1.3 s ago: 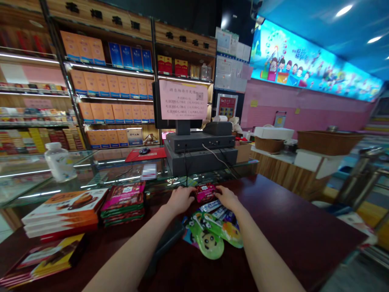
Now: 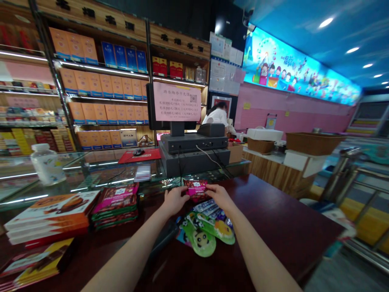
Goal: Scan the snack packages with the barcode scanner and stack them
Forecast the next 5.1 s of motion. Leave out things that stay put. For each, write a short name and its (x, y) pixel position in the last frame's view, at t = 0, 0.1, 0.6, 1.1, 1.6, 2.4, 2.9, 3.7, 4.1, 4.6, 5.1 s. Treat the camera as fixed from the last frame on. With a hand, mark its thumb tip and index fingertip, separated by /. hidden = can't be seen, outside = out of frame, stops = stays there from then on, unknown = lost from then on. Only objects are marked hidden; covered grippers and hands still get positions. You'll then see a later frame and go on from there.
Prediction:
pink chocolate packet: (196, 188) (192, 186) (166, 185) (141, 192) (129, 198) (135, 207) (132, 212) (131, 216) (133, 212) (132, 209) (130, 206)
left hand: (187, 196)/(188, 189) (184, 195)/(185, 186) (153, 200)/(154, 183) (123, 215)/(124, 193) (110, 221)/(109, 203) (111, 226)/(115, 211) (103, 224)/(108, 221) (105, 220)/(111, 210) (111, 223)/(114, 205) (118, 230)/(111, 203) (116, 227)/(108, 203)
right hand: (206, 192)/(202, 186) (203, 192)/(199, 185) (178, 193)/(175, 182) (159, 206)/(153, 186) (153, 210)/(143, 193) (159, 205)/(153, 205) (155, 207)/(153, 207) (151, 208)/(145, 206) (144, 223)/(144, 197) (148, 219)/(146, 195) (148, 214)/(145, 197)

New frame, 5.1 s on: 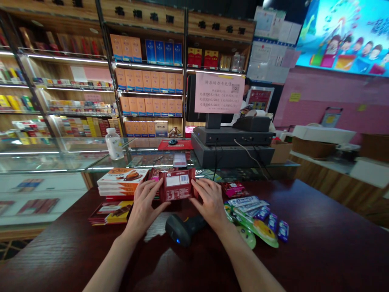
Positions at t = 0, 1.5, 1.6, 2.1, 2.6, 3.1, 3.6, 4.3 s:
pink chocolate packet: (177, 185) (171, 189) (171, 189) (171, 189) (168, 187) (165, 185) (157, 182) (159, 184)
black handheld barcode scanner: (185, 227) (185, 227) (185, 227) (185, 227) (185, 227) (185, 228) (182, 223) (186, 204)
left hand: (167, 200)/(163, 179) (158, 199)/(159, 176) (158, 200)/(160, 177) (160, 201)/(162, 178) (158, 200)/(158, 176) (155, 198)/(153, 175) (146, 197)/(145, 174) (147, 199)/(148, 174)
right hand: (192, 195)/(191, 180) (187, 200)/(182, 185) (187, 200)/(183, 184) (190, 198)/(185, 184) (213, 187)/(207, 180) (200, 234)/(188, 214) (195, 228)/(185, 216) (195, 215)/(188, 190)

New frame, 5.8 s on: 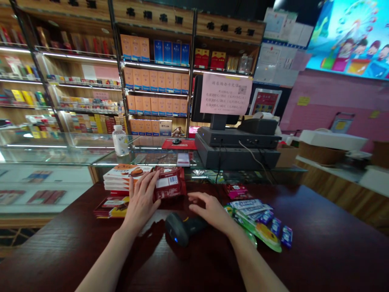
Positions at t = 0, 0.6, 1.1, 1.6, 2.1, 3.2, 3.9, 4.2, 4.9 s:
pink chocolate packet: (168, 184) (179, 191) (181, 189) (182, 189) (180, 188) (170, 175) (166, 172) stops
left hand: (155, 195)/(158, 172) (162, 199)/(171, 179) (167, 198)/(162, 174) (166, 189)/(161, 177) (165, 187)/(162, 185) (153, 174)/(153, 174) (151, 175)/(157, 164) (158, 178)/(160, 165) (158, 179)/(159, 167)
right hand: (191, 208)/(187, 197) (193, 194)/(190, 194) (195, 191)/(193, 192) (197, 190)/(195, 189) (197, 189)/(196, 190) (190, 176)/(182, 169) (182, 171)/(176, 163) (182, 173)/(174, 166) (184, 176)/(174, 167)

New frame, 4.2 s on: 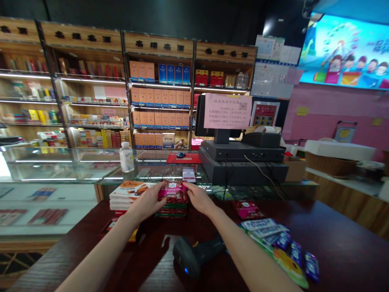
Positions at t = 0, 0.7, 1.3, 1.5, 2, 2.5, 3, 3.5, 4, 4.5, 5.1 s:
pink chocolate packet: (247, 209) (247, 209) (247, 209) (247, 209) (247, 209) (247, 209) (250, 209) (249, 209) (250, 204) (244, 196) (211, 193)
left hand: (165, 196)/(166, 182) (165, 197)/(165, 184) (173, 199)/(175, 184) (180, 203)/(184, 187) (207, 210)/(213, 201) (234, 213)/(238, 205) (244, 213)/(241, 205) (243, 210)/(241, 203) (244, 206)/(244, 196) (236, 200)/(235, 190) (200, 195)/(196, 185)
right hand: (189, 190)/(181, 183) (191, 193)/(181, 184) (203, 201)/(193, 189) (211, 206)/(198, 194) (241, 212)/(227, 203) (261, 212)/(247, 203) (267, 212)/(256, 201) (260, 210)/(251, 202) (262, 207)/(253, 199) (257, 202)/(253, 193) (224, 200)/(225, 189)

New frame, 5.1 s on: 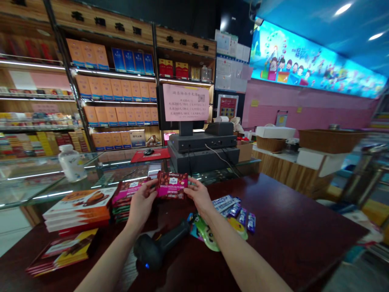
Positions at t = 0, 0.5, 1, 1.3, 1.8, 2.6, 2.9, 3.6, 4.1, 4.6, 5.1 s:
pink chocolate packet: (173, 186) (165, 194) (157, 194) (157, 195) (154, 197) (153, 201) (153, 201) (144, 199) (139, 198) (137, 198) (135, 199)
black handheld barcode scanner: (160, 246) (160, 246) (160, 246) (160, 246) (160, 246) (160, 246) (160, 246) (160, 246) (159, 246) (157, 247) (165, 221)
left hand: (159, 190)/(158, 181) (149, 204)/(149, 192) (146, 211)/(143, 189) (147, 211)/(144, 189) (144, 210)/(138, 188) (146, 214)/(143, 191) (145, 216)/(144, 192) (135, 213)/(134, 190) (130, 213)/(128, 189) (128, 214)/(127, 189) (126, 213)/(125, 189)
right hand: (184, 190)/(188, 179) (179, 193)/(178, 191) (173, 211)/(169, 189) (175, 205)/(170, 188) (174, 206)/(167, 189) (174, 208)/(165, 192) (175, 207)/(166, 192) (171, 223)/(162, 222) (172, 250)/(158, 227) (170, 249)/(155, 235) (176, 227)/(166, 210)

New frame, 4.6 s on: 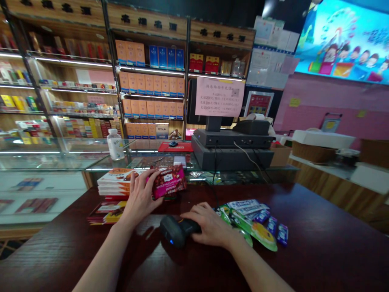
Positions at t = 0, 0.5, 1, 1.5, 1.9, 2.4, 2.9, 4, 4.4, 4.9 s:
pink chocolate packet: (168, 182) (166, 181) (166, 181) (169, 182) (178, 186) (190, 191) (190, 188) (185, 192) (182, 191) (172, 187)
black handheld barcode scanner: (179, 230) (189, 209) (197, 201) (184, 228) (187, 226) stops
left hand: (158, 194)/(160, 172) (157, 193)/(158, 172) (157, 193)/(158, 172) (160, 194)/(160, 172) (168, 196)/(170, 175) (178, 205)/(179, 178) (172, 189)/(167, 176) (172, 198)/(175, 173) (170, 200)/(175, 176) (161, 196)/(165, 174)
right hand: (193, 235)/(180, 218) (200, 216)/(192, 198) (205, 210)/(199, 194) (195, 236)/(185, 218) (207, 196)/(200, 182) (213, 193)/(204, 188) (207, 189)/(205, 189) (200, 191)/(196, 191) (200, 192)/(198, 182) (202, 231)/(193, 205)

